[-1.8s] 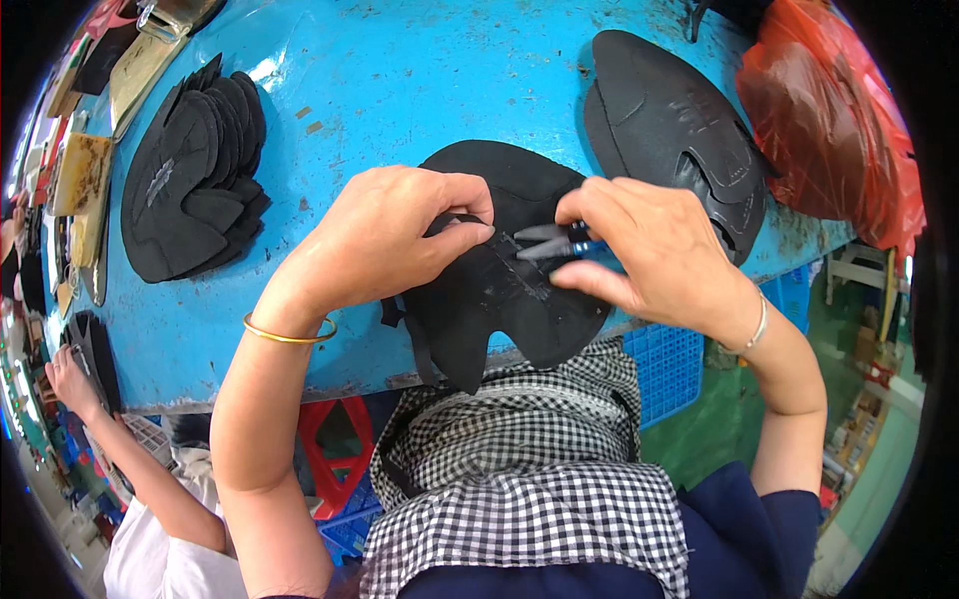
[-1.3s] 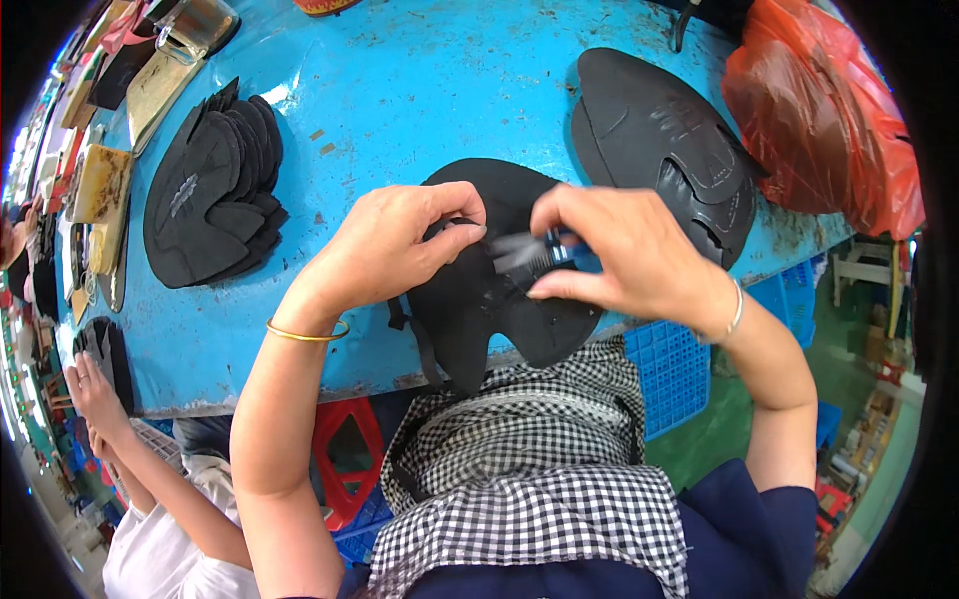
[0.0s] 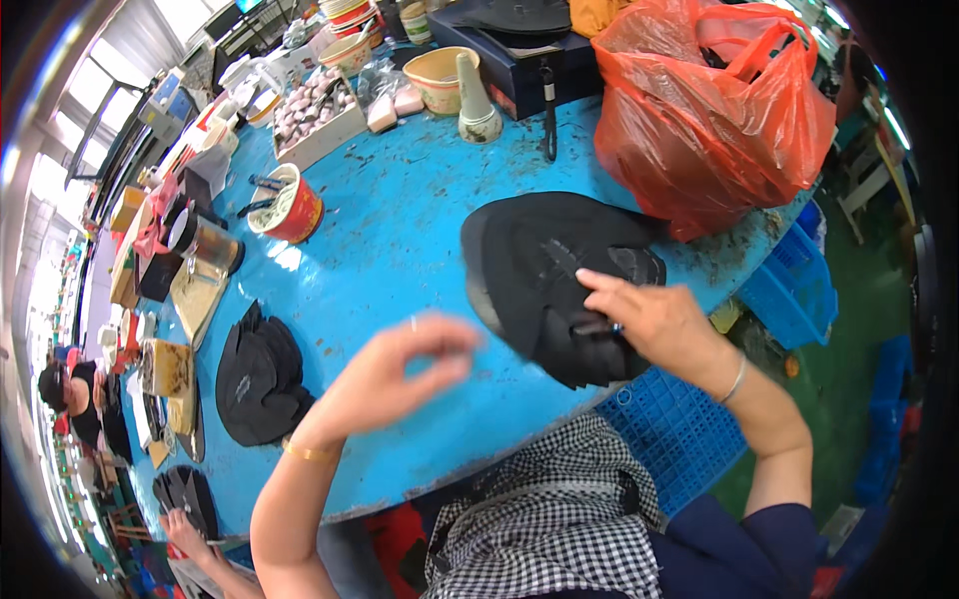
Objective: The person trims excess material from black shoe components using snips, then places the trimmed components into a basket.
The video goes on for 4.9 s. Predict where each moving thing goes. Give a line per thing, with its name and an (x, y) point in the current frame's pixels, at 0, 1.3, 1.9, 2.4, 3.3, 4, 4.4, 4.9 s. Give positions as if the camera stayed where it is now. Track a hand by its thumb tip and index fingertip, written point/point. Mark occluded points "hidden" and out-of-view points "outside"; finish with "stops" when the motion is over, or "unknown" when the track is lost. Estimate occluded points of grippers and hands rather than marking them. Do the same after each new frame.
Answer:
blue thread snips: (599, 326) hidden (508, 272) stops
thick stack of black shoe uppers: (487, 285) (552, 324) (390, 453) (404, 436) (450, 465) (453, 473) (406, 444) (425, 434)
left hand: (466, 377)/(479, 342) (528, 349)/(526, 280) (339, 502)/(369, 429) (419, 479)/(376, 451) (419, 496)/(426, 442) (444, 508)/(411, 440) (409, 500)/(336, 439) (396, 485)/(385, 435)
right hand: (615, 319)/(598, 300) (625, 317)/(618, 299) (541, 428)/(479, 384) (514, 489)/(491, 372) (527, 416)/(488, 368) (540, 399)/(511, 370) (484, 474)/(478, 375) (481, 451)/(469, 371)

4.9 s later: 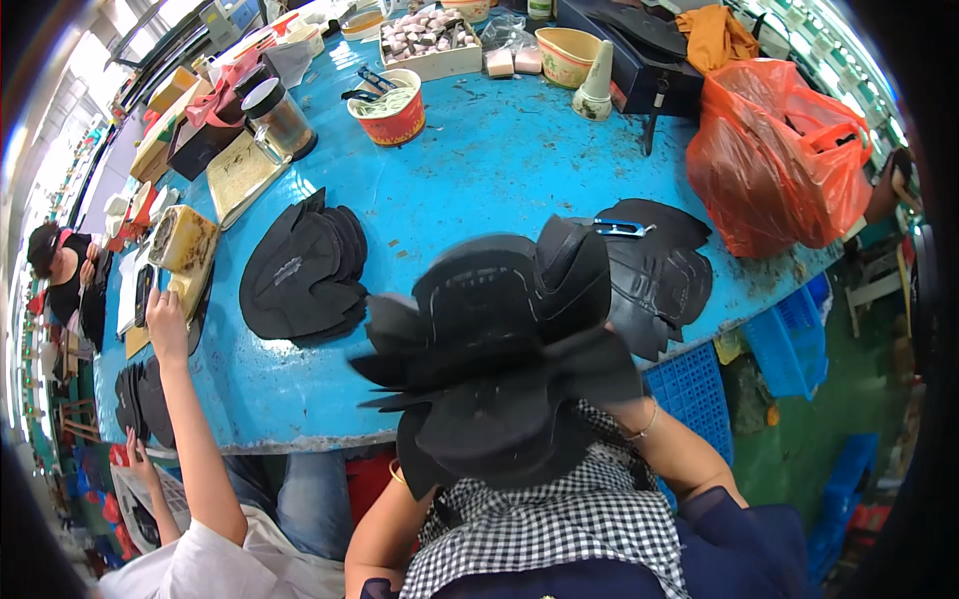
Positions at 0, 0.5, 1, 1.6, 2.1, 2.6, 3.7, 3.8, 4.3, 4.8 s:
thick stack of black shoe uppers: (499, 356) (520, 406) (526, 406) (436, 389) (391, 368) stops
thin stack of glossy black shoe uppers: (655, 274) (655, 274) (655, 274) (655, 274) (633, 278) (590, 385) (534, 422) (541, 417) (578, 284) (578, 284)
left hand: (452, 406)/(442, 354) (448, 427)/(483, 400) (448, 439)/(474, 411) (416, 431)/(390, 388) (357, 407)/(291, 366) (568, 396)/(557, 370) (465, 455)/(482, 390) (475, 436)/(486, 385) (322, 428)/(304, 403) (365, 403)/(349, 362)
right hand: (547, 387)/(551, 306) (617, 344)/(569, 290) (629, 310)/(609, 308) (599, 329)/(588, 290) (650, 202)/(663, 206) (563, 320)/(581, 308) (605, 403)/(593, 389) (608, 377)/(601, 369) (614, 283)/(618, 248) (488, 406)/(496, 330)

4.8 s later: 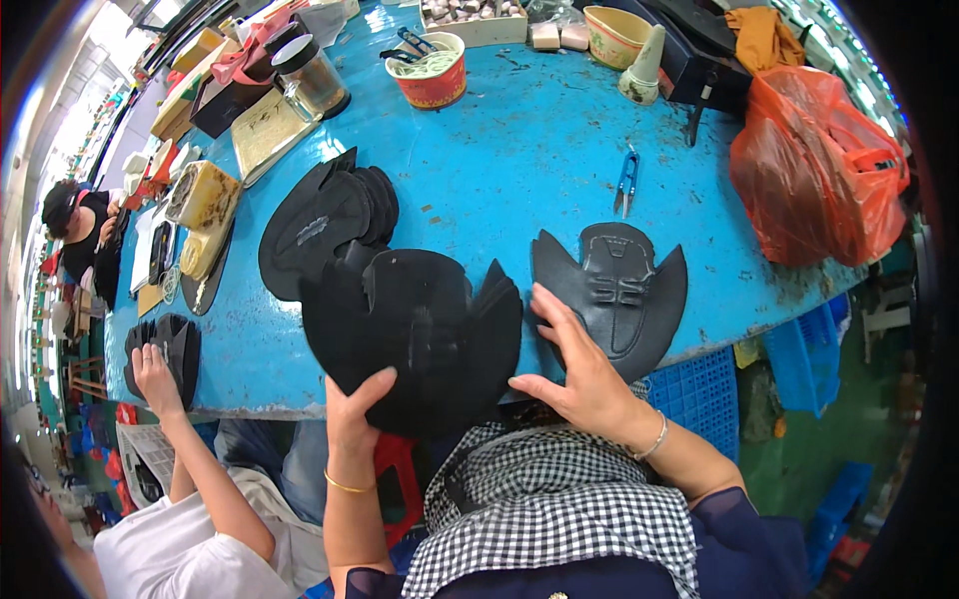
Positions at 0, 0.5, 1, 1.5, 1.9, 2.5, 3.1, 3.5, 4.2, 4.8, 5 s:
thick stack of black shoe uppers: (417, 341) (480, 356) (518, 402) (528, 405) (579, 376) (604, 304) (602, 304) (602, 304) (602, 304) (602, 304) (599, 294)
white rubber band: hidden hidden hidden hidden hidden hidden hidden (403, 64) (600, 324) (581, 268) (582, 266)
left hand: (387, 373)/(373, 329) (394, 376)/(397, 335) (453, 431)/(491, 398) (412, 404)/(479, 378) (550, 412)/(542, 375) (565, 326)/(520, 230) (428, 67)/(421, 68) (405, 51)/(398, 55) (608, 233)/(580, 279) (615, 266)/(594, 194) (611, 267)/(581, 220)
right hand: (515, 387)/(531, 308) (548, 364)/(577, 248) (641, 384)/(576, 263) (656, 377)/(615, 300) (682, 340)/(675, 274) (599, 314)/(599, 249) unknown

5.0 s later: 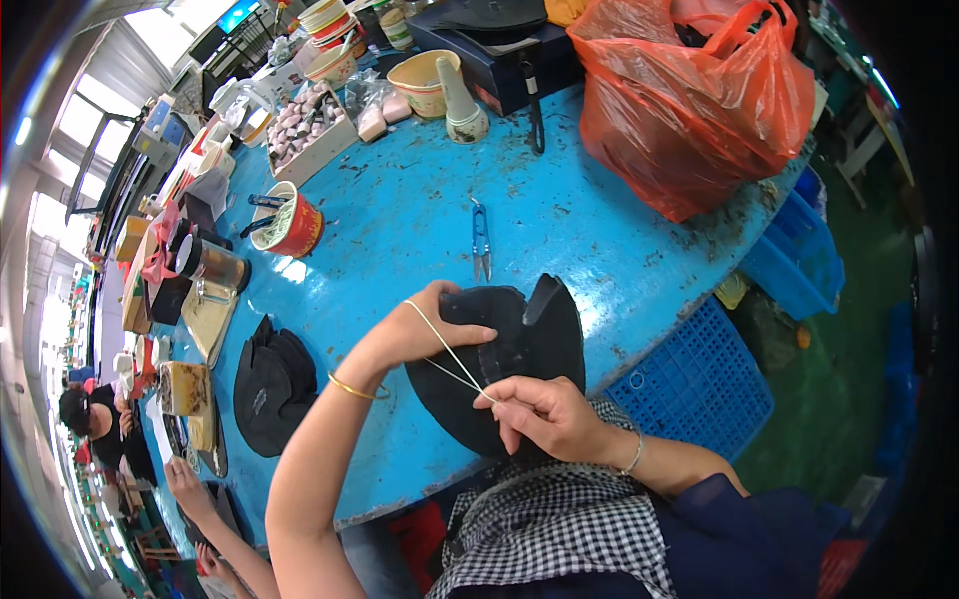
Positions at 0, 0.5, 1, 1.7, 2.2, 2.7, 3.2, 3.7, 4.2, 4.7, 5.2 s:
thick stack of black shoe uppers: (498, 359) (498, 406) (484, 429) (445, 474) (412, 509) (414, 504) (452, 482) (591, 428) (729, 423) (746, 414) (743, 426)
white rubber band: (453, 356) (475, 399) (535, 467) (492, 487) (452, 525) (457, 527) (495, 509) (625, 445) (730, 387) (758, 427) (751, 423)
red plastic bag: (692, 99) (692, 99) (692, 99) (700, 81) (693, 59) (857, 318) (737, 388) (723, 392) (738, 443) (724, 413) (713, 399)
left hand: (488, 338)/(458, 297) (475, 432)/(475, 365) (445, 487)/(420, 429) (415, 516)/(395, 470) (393, 559)/(353, 513) (373, 560)/(346, 507) (397, 536)/(379, 475) (516, 462)/(517, 401) (708, 391)/(718, 397) (729, 455)/(737, 398) (646, 432)/(629, 418)
right hand: (499, 407)/(476, 404) (565, 386)/(533, 396) (671, 333)/(650, 326) (778, 2)/outside unknown

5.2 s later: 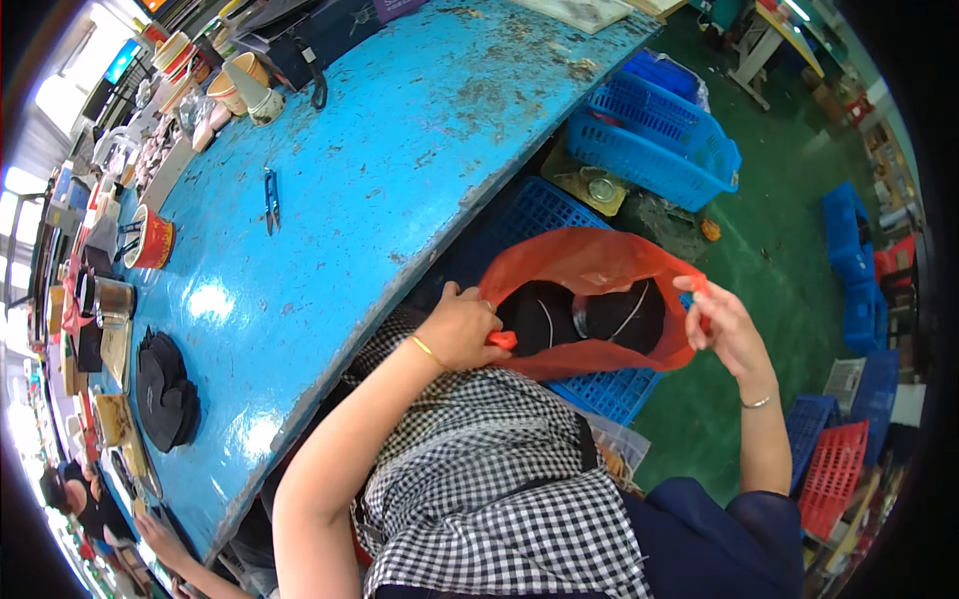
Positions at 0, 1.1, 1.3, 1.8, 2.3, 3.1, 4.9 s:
fanned stack of black shoe uppers: (166, 389) (166, 389) (166, 389) (171, 392) (177, 392) (183, 343) (269, 323)
red plastic bag: (584, 299) (533, 322) stops
left hand: (506, 352)/(484, 341) (148, 478)/(137, 447) (210, 440)/(179, 427) (178, 426)/(156, 430) (179, 426)/(157, 425) (140, 388)/(129, 363) (262, 497)/(249, 466)
right hand: (706, 289)/(683, 283) (304, 541)/(252, 492) (281, 530)/(247, 496) (141, 349)/(171, 341) (158, 379)/(175, 357) (167, 338)/(183, 313) unknown

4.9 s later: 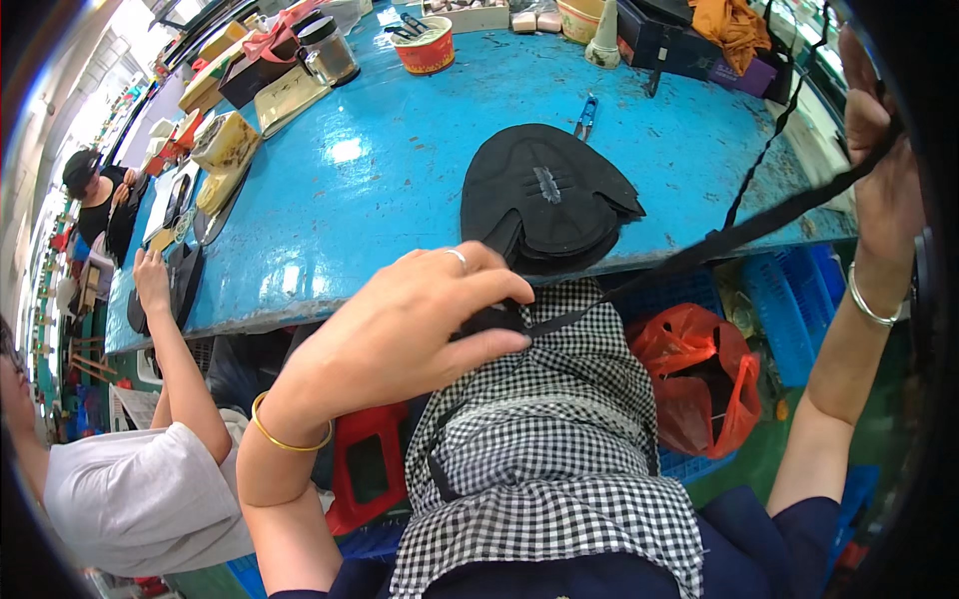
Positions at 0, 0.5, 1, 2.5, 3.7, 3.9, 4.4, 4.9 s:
blue thread snips: (586, 118) (586, 118) (586, 118) (586, 118) (581, 223) (574, 208) (572, 171) (513, 226)
long black fabric tape: (517, 322) (487, 366) (501, 308) (497, 245) (546, 207) (541, 189) (535, 184) (482, 124)
left hand: (515, 318)/(522, 282) (335, 166)/(392, 153) (482, 306)/(495, 359) (489, 206)/(482, 198) (538, 193)/(537, 187) (531, 178)/(531, 171) (521, 171)/(523, 166) (501, 113)/(504, 121)

